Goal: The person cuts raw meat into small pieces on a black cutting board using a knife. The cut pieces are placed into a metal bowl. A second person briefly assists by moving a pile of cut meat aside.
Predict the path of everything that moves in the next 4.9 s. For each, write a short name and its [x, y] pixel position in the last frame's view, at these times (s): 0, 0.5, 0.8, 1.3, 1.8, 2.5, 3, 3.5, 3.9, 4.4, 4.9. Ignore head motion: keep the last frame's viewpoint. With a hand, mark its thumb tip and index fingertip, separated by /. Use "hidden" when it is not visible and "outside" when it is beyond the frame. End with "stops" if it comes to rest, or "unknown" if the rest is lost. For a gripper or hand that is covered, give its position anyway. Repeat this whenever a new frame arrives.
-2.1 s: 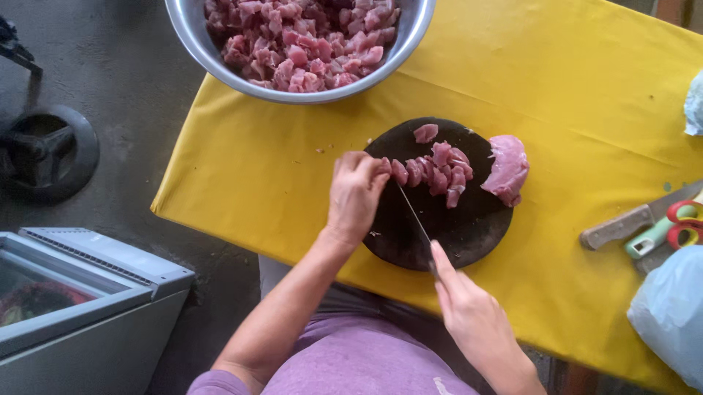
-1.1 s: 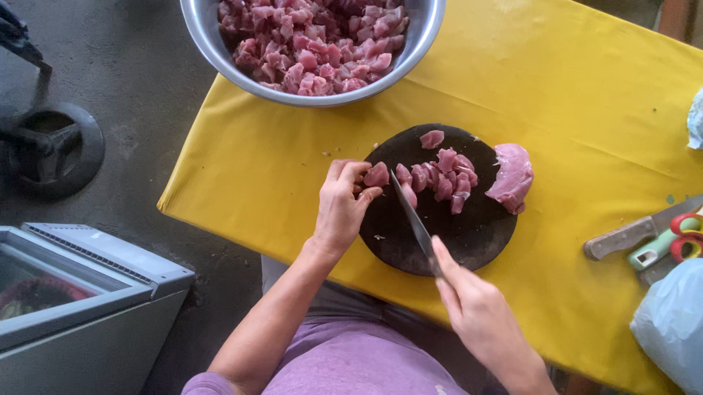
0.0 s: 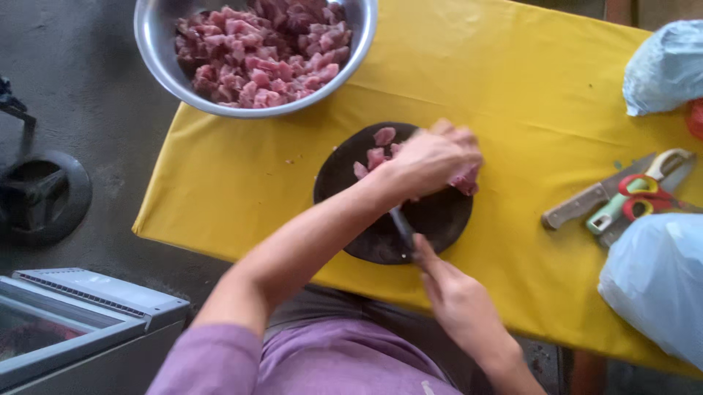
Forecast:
kitchen knife with pointed blade: [405, 233] [417, 197] [420, 209] [393, 218] [388, 190] [381, 176] [392, 228] [425, 165] [417, 210] [402, 191] [396, 195]
small slab of raw meat: [465, 173] [442, 123] [365, 185] [370, 192] [376, 187] [375, 172] [356, 144] [372, 135] [380, 171] [385, 167] [376, 168]
long strip of raw meat: hidden hidden hidden hidden hidden hidden [379, 158] [401, 122] [399, 128] stops
pile of diced raw meat: [381, 157] [427, 170] [418, 159] [423, 149] stops
left hand: [455, 175]/[466, 174] [429, 139]/[440, 109] [347, 150]/[343, 118] [365, 207]/[354, 156] [371, 210]/[372, 162] [380, 210]/[370, 162] [360, 166]/[365, 154] [365, 148]/[364, 125] [375, 184]/[371, 169] [383, 173]/[381, 170] [376, 183]/[374, 177]
right hand: [422, 278]/[419, 238] [429, 225]/[426, 188] [428, 249]/[433, 208] [400, 263]/[407, 221] [391, 229]/[397, 192] [387, 219]/[391, 179] [403, 271]/[405, 229] [433, 201]/[435, 164] [427, 256]/[432, 214] [410, 239]/[413, 199] [404, 239]/[404, 201]

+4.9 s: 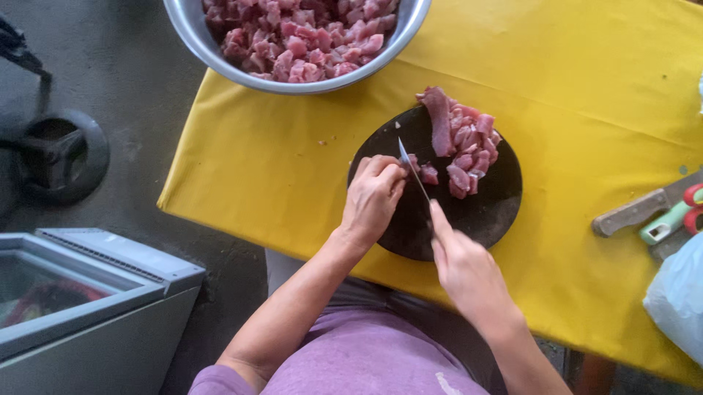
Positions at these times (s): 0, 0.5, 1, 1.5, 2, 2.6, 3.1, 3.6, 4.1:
kitchen knife with pointed blade: [425, 196] [429, 232] [428, 244] [409, 206] [404, 218] [412, 238] [395, 225] [398, 234] [462, 217]
small slab of raw meat: [404, 166] [391, 176] [385, 179] [386, 182] [377, 188] [371, 191] [371, 189] hidden hidden
long strip of raw meat: [439, 121] [439, 121] [439, 121] [439, 121] [439, 121] [439, 121] [439, 121] [440, 130] [410, 150]
left hand: [403, 182]/[402, 177] [391, 191]/[383, 179] [386, 184]/[382, 173] [385, 190]/[382, 185] [374, 201]/[375, 191] [367, 206]/[357, 187] [366, 192]/[367, 189] [435, 113]/[455, 104] [411, 158]/[401, 140]
right hand: [432, 244]/[434, 204] [443, 283]/[442, 237] [443, 296]/[441, 250] [417, 254]/[414, 213] [418, 268]/[414, 222] [428, 286]/[426, 239] [409, 275]/[405, 229] [419, 278]/[413, 234] [477, 262]/[477, 219]

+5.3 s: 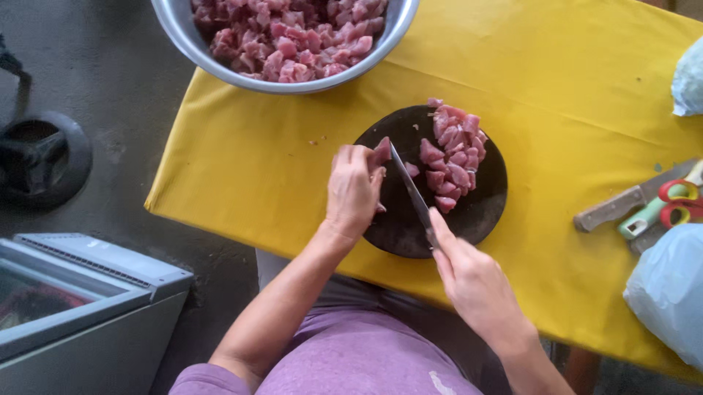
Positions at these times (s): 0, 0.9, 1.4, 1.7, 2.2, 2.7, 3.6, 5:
kitchen knife with pointed blade: [422, 210] [410, 204] [409, 228] [420, 246] [444, 221] [416, 197] [399, 194] [410, 219]
long strip of raw meat: [378, 160] [377, 170] [361, 176] [356, 174] [380, 171] [391, 165] [380, 172] [367, 181]
left hand: [380, 169]/[372, 155] [377, 180]/[373, 171] [340, 174]/[348, 152] [332, 170]/[341, 151] [369, 186]/[350, 174] [387, 176]/[388, 170] [377, 181]/[375, 176] [376, 185]/[369, 168]
right hand: [436, 256]/[434, 212] [426, 250]/[419, 207] [425, 273]/[422, 228] [439, 294]/[435, 250] [451, 267]/[457, 223] [423, 239]/[421, 198] [409, 237]/[406, 196] [427, 269]/[426, 224]

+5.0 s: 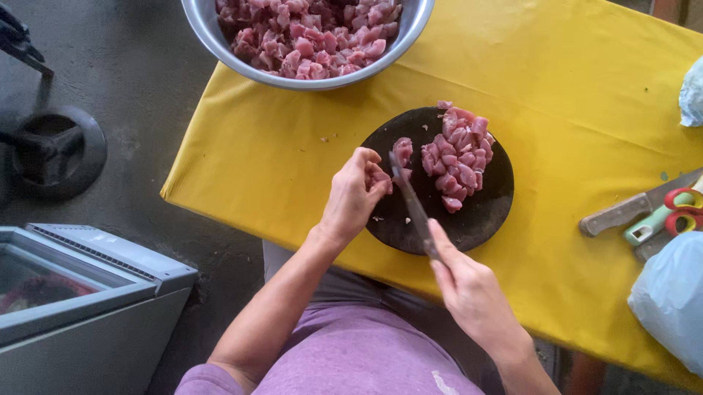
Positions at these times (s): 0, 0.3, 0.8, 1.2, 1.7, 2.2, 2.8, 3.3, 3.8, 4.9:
kitchen knife with pointed blade: [418, 216] [423, 204] [405, 207] [416, 229] [546, 235] [532, 246] [527, 230] [520, 227] [526, 217] [501, 267]
pile of diced raw meat: [459, 155] [459, 155] [459, 155] [459, 155] [479, 156] [491, 175] [497, 156] [506, 119] [515, 71] [515, 71]
large chunk of raw meat: hidden hidden hidden hidden outside outside outside outside outside [348, 14]
left hand: [385, 181]/[379, 164] [387, 190]/[377, 169] [379, 185]/[383, 175] [367, 151]/[364, 145] [455, 231]/[469, 137] [468, 202]/[474, 187] [467, 193]/[471, 167] [485, 140]/[476, 129] [458, 40]/[454, 51] [330, 15]/outside
right hand: [433, 266]/[435, 221] [439, 255]/[440, 212] [419, 258]/[416, 216] [431, 273]/[427, 229] [536, 279]/[560, 237] [521, 293]/[548, 256] [515, 269]/[541, 233] [506, 267]/[533, 234] [522, 250]/[538, 214] [507, 301]/[524, 266]

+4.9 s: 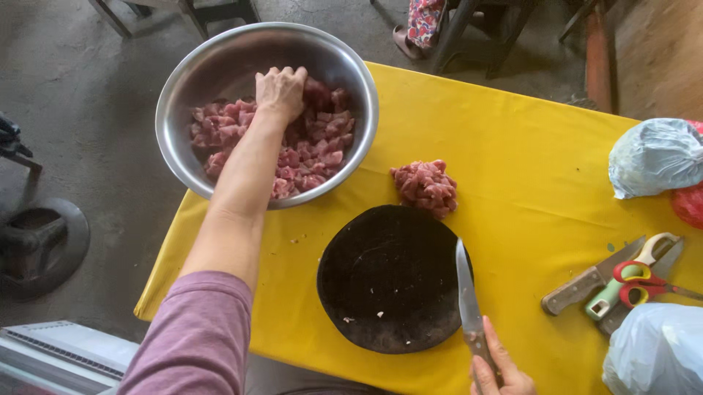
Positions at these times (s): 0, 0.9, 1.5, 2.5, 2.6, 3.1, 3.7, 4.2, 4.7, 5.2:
kitchen knife with pointed blade: [471, 321] [462, 182] [489, 287] [405, 292] [391, 267] [423, 322] [408, 289] [375, 267] [378, 309] [355, 263]
large chunk of raw meat: [311, 94] [380, 219] [416, 238] [400, 228] stops
small dark meat trimming: hidden hidden hidden [369, 261] [370, 261] [329, 222] [354, 246] [353, 238] [345, 252] [343, 240]
left hand: [297, 93]/[302, 74] [377, 187]/[385, 182] [414, 238]/[399, 191] [374, 263]/[373, 256] [373, 262]/[372, 254] [332, 222]/[329, 204] [338, 260]/[342, 252] [341, 255]/[344, 251] [338, 259]/[335, 252] [336, 247]/[337, 242]
right hand: [480, 357]/[493, 319] [483, 205]/[479, 183] [487, 336]/[504, 295] [420, 339]/[418, 297] [403, 311]/[402, 272] [459, 364]/[454, 323] [420, 331]/[420, 292] [389, 313]/[384, 275] [399, 361]/[396, 314] [373, 307]/[371, 271]

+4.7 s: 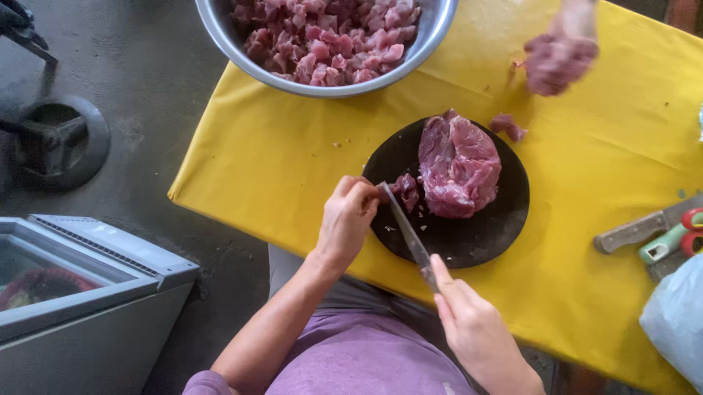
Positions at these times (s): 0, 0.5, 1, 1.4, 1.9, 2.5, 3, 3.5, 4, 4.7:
kitchen knife with pointed blade: [417, 250] [394, 204] [447, 243] [469, 246] [461, 246] [468, 199] [456, 229] [451, 202] [481, 242] [435, 179]
small dark meat trimming: [384, 192] [382, 180] [405, 182] hidden hidden hidden hidden hidden hidden hidden
left hand: [377, 199]/[374, 191] [373, 188]/[375, 182] [392, 200]/[390, 171] [408, 177]/[408, 170] [438, 176]/[443, 179] [417, 161]/[414, 127] [437, 200]/[435, 175] [433, 195]/[434, 176] [419, 163]/[397, 151] [415, 140]/[410, 120]
right hand: [436, 301]/[437, 255] [410, 249]/[411, 213] [465, 296]/[463, 252] [493, 305]/[490, 255] [488, 299]/[480, 253] [466, 245]/[484, 206] [462, 281]/[475, 239] [454, 246]/[463, 205] [489, 299]/[501, 256] [438, 214]/[445, 175]

